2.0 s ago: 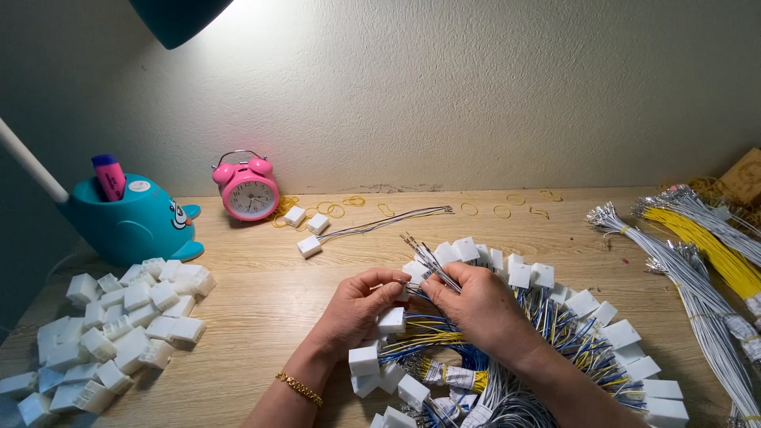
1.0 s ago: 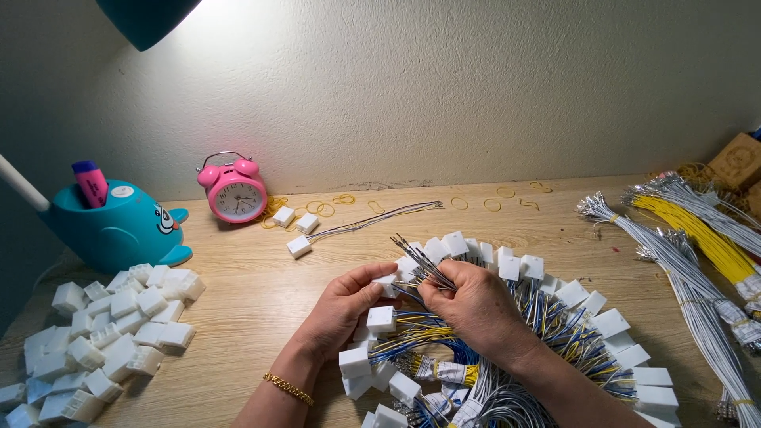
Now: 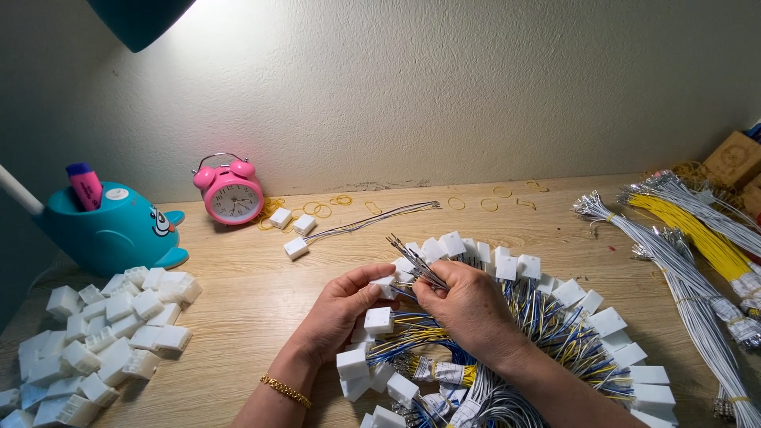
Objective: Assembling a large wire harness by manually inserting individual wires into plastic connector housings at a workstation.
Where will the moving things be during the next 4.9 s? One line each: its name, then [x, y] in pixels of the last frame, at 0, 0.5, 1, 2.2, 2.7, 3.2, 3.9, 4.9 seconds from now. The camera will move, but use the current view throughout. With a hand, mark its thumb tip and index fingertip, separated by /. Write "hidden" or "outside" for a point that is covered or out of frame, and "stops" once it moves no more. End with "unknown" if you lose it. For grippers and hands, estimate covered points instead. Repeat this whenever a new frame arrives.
bunch of grey wires with metal terminals: [420, 264] [408, 268] [406, 268] [407, 278] [401, 284] [411, 274] [428, 261] [419, 280]
white plastic connector housing: [383, 287] [386, 289] [386, 291] hidden hidden [394, 274] stops
white plastic connector housing: [378, 320] [378, 320] [378, 320] [378, 320] [378, 320] [378, 320] [391, 297] [388, 301]
left hand: [381, 289]/[393, 270] [383, 292]/[395, 273] [385, 292]/[396, 276] [388, 285]/[395, 280] [397, 293]/[391, 294] [396, 292]/[393, 291] [391, 302]/[395, 284] [390, 309]/[386, 292]
right hand: [423, 287]/[447, 300] [409, 285]/[431, 301] [403, 283]/[425, 305] [403, 303]/[413, 309] [398, 308]/[410, 309] [411, 288]/[417, 304] [423, 276]/[425, 290] [428, 305]/[434, 310]

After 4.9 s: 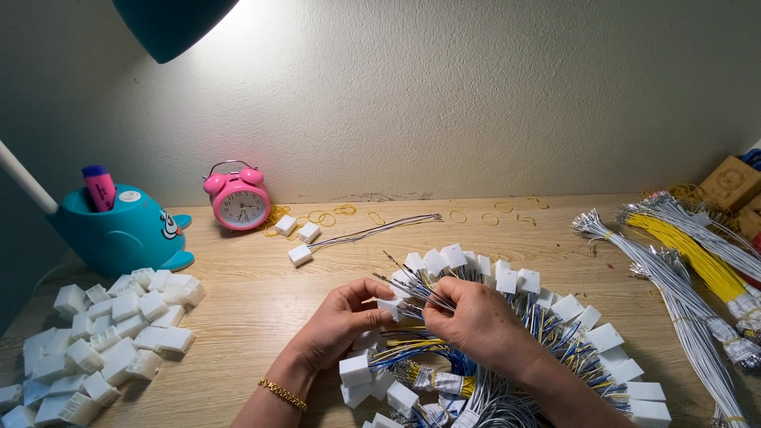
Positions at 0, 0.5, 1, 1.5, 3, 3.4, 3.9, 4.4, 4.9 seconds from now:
bunch of grey wires with metal terminals: [421, 289] [414, 293] [407, 293] [415, 291] [416, 274] [403, 293] [407, 292] [410, 290] [406, 305]
left hand: [392, 317]/[389, 300] [394, 321]/[396, 304] [397, 324]/[401, 304] [397, 323]/[401, 302] [400, 308]/[400, 293] [386, 293]/[395, 291] [390, 296]/[393, 298] [381, 307]/[394, 301] [381, 323]/[383, 329]
right hand: [430, 314]/[435, 318] [422, 314]/[431, 322] [413, 311]/[430, 321] [419, 306]/[426, 321] [418, 287]/[426, 313] [406, 304]/[422, 323] [404, 302]/[412, 316] [412, 304]/[430, 317] [414, 319]/[414, 329]

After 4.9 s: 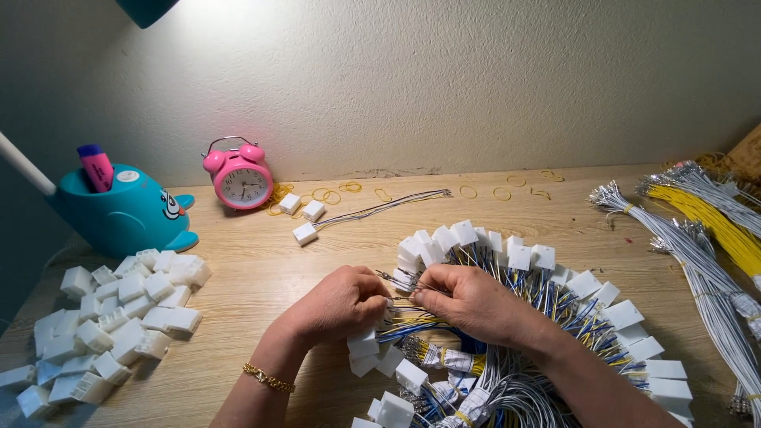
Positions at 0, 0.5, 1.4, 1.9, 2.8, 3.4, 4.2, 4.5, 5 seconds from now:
bunch of grey wires with metal terminals: [413, 283] [417, 268] [421, 275] [423, 275] [415, 275] [412, 277] [403, 263] [400, 273] [420, 257]
white plastic connector housing: [379, 308] [382, 304] [391, 292] [391, 294] [393, 292] [393, 295] [394, 281] [394, 281] [404, 270]
left hand: [388, 301]/[390, 307] [387, 313]/[397, 303] [389, 292]/[404, 288] [387, 285]/[403, 284] [391, 278]/[404, 281] [393, 281]/[402, 285] [394, 268]/[399, 272] [387, 267]/[398, 263] [371, 301]/[391, 266]
right hand: [421, 297]/[421, 308] [422, 280]/[433, 294] [424, 289]/[428, 294] [427, 285]/[432, 292] [419, 285]/[426, 295] [415, 287]/[426, 300] [412, 289]/[401, 278] [400, 287]/[402, 297] [413, 271]/[419, 288]

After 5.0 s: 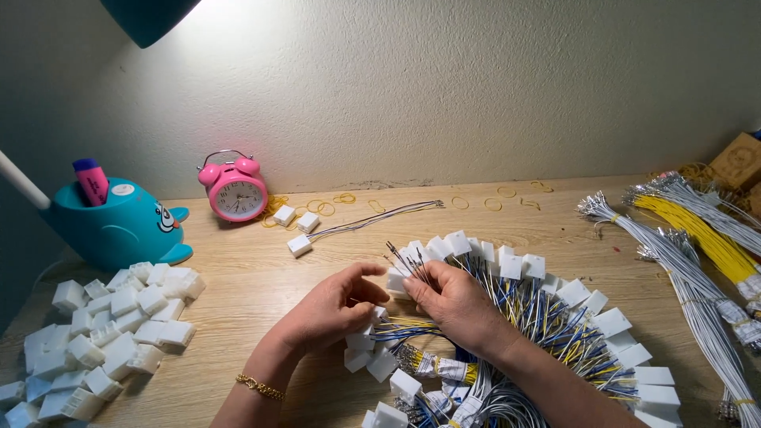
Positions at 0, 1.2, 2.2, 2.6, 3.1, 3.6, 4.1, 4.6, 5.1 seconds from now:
bunch of grey wires with metal terminals: [414, 267] [426, 272] [410, 281] [407, 282] [405, 277] [414, 263] [394, 277] [385, 290] [392, 280]
white plastic connector housing: [377, 315] [380, 302] [384, 304] [383, 305] [384, 304] [384, 300] [387, 291] hidden hidden
left hand: [366, 312]/[386, 276] [376, 299]/[387, 298] [377, 303]/[391, 297] [380, 302]/[394, 297] [382, 301]/[394, 296] [383, 294]/[394, 287] [386, 290]/[379, 289] [383, 292]/[387, 280] [383, 297]/[389, 275]
right hand: [407, 281]/[414, 298] [425, 309]/[427, 311] [418, 308]/[421, 316] [407, 305]/[416, 317] [402, 301]/[409, 313] [412, 282]/[407, 291] [400, 299]/[396, 301] [388, 313]/[382, 302] [399, 297]/[400, 308]

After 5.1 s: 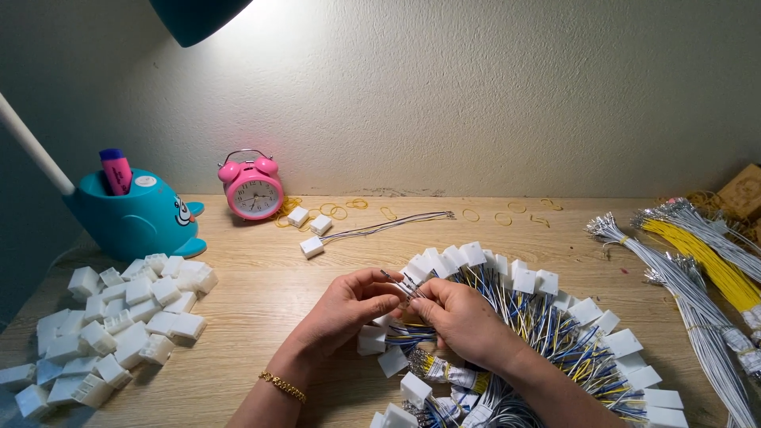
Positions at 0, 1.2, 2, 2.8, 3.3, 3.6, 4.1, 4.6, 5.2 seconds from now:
bunch of grey wires with metal terminals: [407, 287] [418, 284] [422, 292] [420, 296] [424, 298] [423, 296] [419, 298] [422, 297] [421, 282]
white plastic connector housing: [384, 319] [394, 318] [391, 315] [387, 313] [389, 312] [390, 312] [392, 310] [401, 309] [401, 297]
left hand: [397, 302]/[404, 281] [382, 320]/[395, 312] [388, 325]/[397, 313] [389, 323]/[397, 311] [388, 323]/[398, 309] [389, 323]/[401, 305] [391, 321]/[403, 303] [402, 325]/[411, 306] [403, 311]/[410, 291]
right hand: [413, 303]/[413, 314] [415, 300]/[425, 311] [424, 318]/[429, 325] [413, 321]/[419, 325] [420, 315]/[432, 324] [421, 313]/[431, 326] [421, 313]/[432, 327] [418, 308]/[428, 323] [429, 291]/[425, 305]

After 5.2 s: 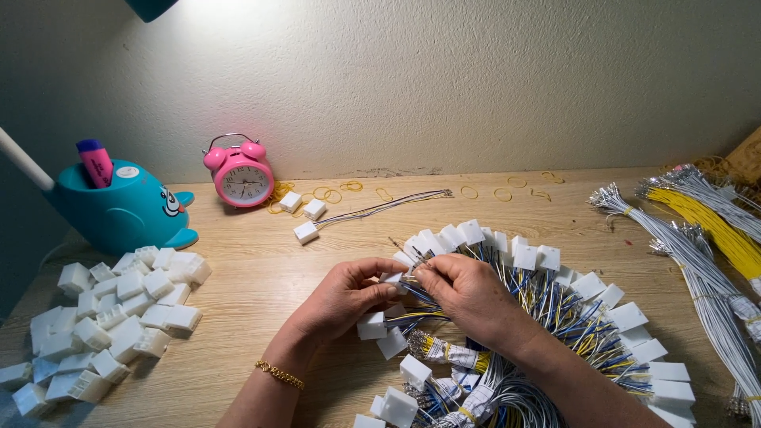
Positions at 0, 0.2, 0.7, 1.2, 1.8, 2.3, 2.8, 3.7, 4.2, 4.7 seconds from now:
bunch of grey wires with metal terminals: [417, 263] [423, 259] [417, 267] [423, 257] [421, 263] [430, 261] [440, 278] [441, 280] [433, 288] [429, 286]
white plastic connector housing: [391, 281] [392, 277] [395, 273] [404, 263] stops
white plastic connector housing: [371, 326] [371, 326] [371, 326] [381, 322] [393, 317] [402, 300] stops
left hand: [400, 293]/[407, 273] [398, 285]/[407, 268] [392, 305]/[400, 251] [391, 322]/[382, 294] [392, 327]/[402, 311] [400, 312]/[408, 276] [398, 314]/[408, 290] stops
right hand: [426, 271]/[422, 286] [426, 272]/[416, 264] [413, 283]/[415, 293] [422, 270]/[420, 278] [423, 275]/[424, 284] [432, 276]/[428, 283] [440, 296]/[448, 306] [442, 294]/[450, 302] [424, 299]/[436, 303] [427, 295]/[437, 301]

